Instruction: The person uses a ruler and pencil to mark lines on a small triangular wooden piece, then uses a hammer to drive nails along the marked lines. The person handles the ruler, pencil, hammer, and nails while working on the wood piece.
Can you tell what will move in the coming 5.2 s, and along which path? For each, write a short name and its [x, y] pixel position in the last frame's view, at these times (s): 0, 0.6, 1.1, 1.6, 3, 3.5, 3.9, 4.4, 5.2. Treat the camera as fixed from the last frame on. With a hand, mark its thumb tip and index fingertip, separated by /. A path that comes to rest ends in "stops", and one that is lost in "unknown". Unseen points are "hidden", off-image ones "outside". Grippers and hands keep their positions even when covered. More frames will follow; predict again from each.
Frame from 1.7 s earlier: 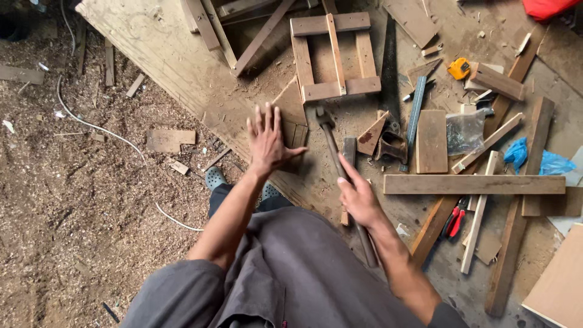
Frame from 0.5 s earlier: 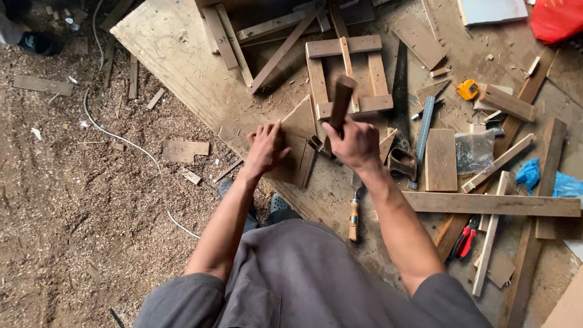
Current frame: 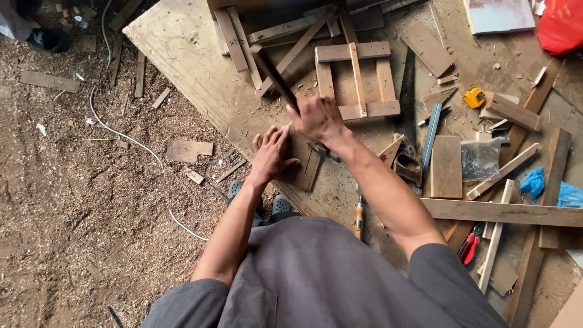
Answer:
claw hammer with wooden handle: [293, 104] [353, 169] [345, 213] [358, 186] [347, 180] [334, 182] [324, 213] [337, 194] [313, 173]
pointed house-shaped wooden piece: [301, 153] [306, 145] [304, 145] [296, 152] [274, 149] [277, 149] [279, 149] [277, 127] [283, 120]
left hand: [298, 163]/[285, 126] [292, 150]/[289, 142] [294, 155]/[289, 125] [264, 153]/[266, 149] [278, 157]/[287, 148] [268, 154]/[283, 151] [274, 145]/[283, 129] [256, 128]/[271, 119] [268, 114]/[271, 108]
right hand: [294, 107]/[303, 115] [340, 166]/[341, 172] [329, 205]/[326, 191] [344, 184]/[340, 175] [337, 178]/[331, 170] [333, 187]/[319, 171] [325, 204]/[318, 187] [323, 192]/[327, 189] [301, 167]/[305, 179]

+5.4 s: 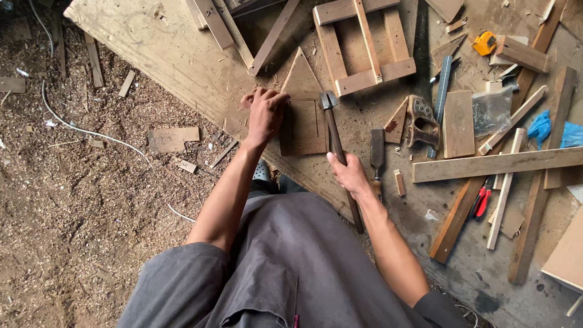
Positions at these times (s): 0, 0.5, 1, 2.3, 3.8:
claw hammer with wooden handle: [342, 160] [337, 152] [332, 150] [322, 141] [331, 136]
left hand: [286, 101]/[289, 95] [282, 106]/[290, 97] [281, 105]/[289, 97] [283, 109]/[289, 101] [292, 126]/[280, 92]
right hand: [329, 155]/[334, 166] [329, 147]/[334, 153] [323, 144]/[327, 152] [317, 141]/[320, 147] [322, 141]/[323, 148]

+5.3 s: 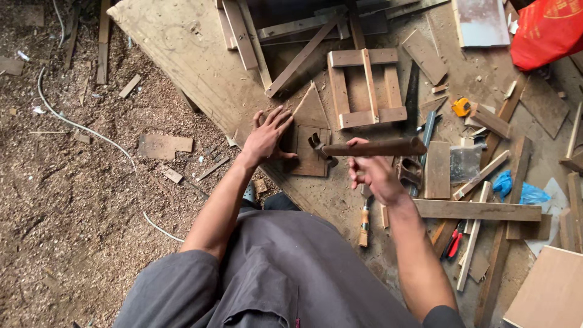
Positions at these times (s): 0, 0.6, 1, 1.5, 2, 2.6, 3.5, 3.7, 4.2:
claw hammer with wooden handle: [360, 149] [302, 81] [334, 135] [331, 135] [334, 139] [318, 136] [330, 185] [335, 185] [345, 183]
pointed house-shaped wooden piece: [308, 134] [306, 140] [306, 134] [306, 132] [310, 128] [298, 137] stops
left hand: [295, 160]/[290, 116] [296, 160]/[289, 115] [295, 157]/[288, 113] [294, 158]/[295, 116] [298, 155]/[302, 112] [278, 153]/[300, 110] [279, 152]/[303, 111] [282, 142]/[296, 133] [285, 137]/[293, 138]
right hand: [358, 156]/[346, 147] [294, 79]/[304, 93] [324, 130]/[323, 127] [322, 131]/[320, 130] [323, 135]/[324, 131] [305, 126]/[303, 141] [321, 170]/[319, 183] [327, 168]/[323, 182] [329, 175]/[327, 178]

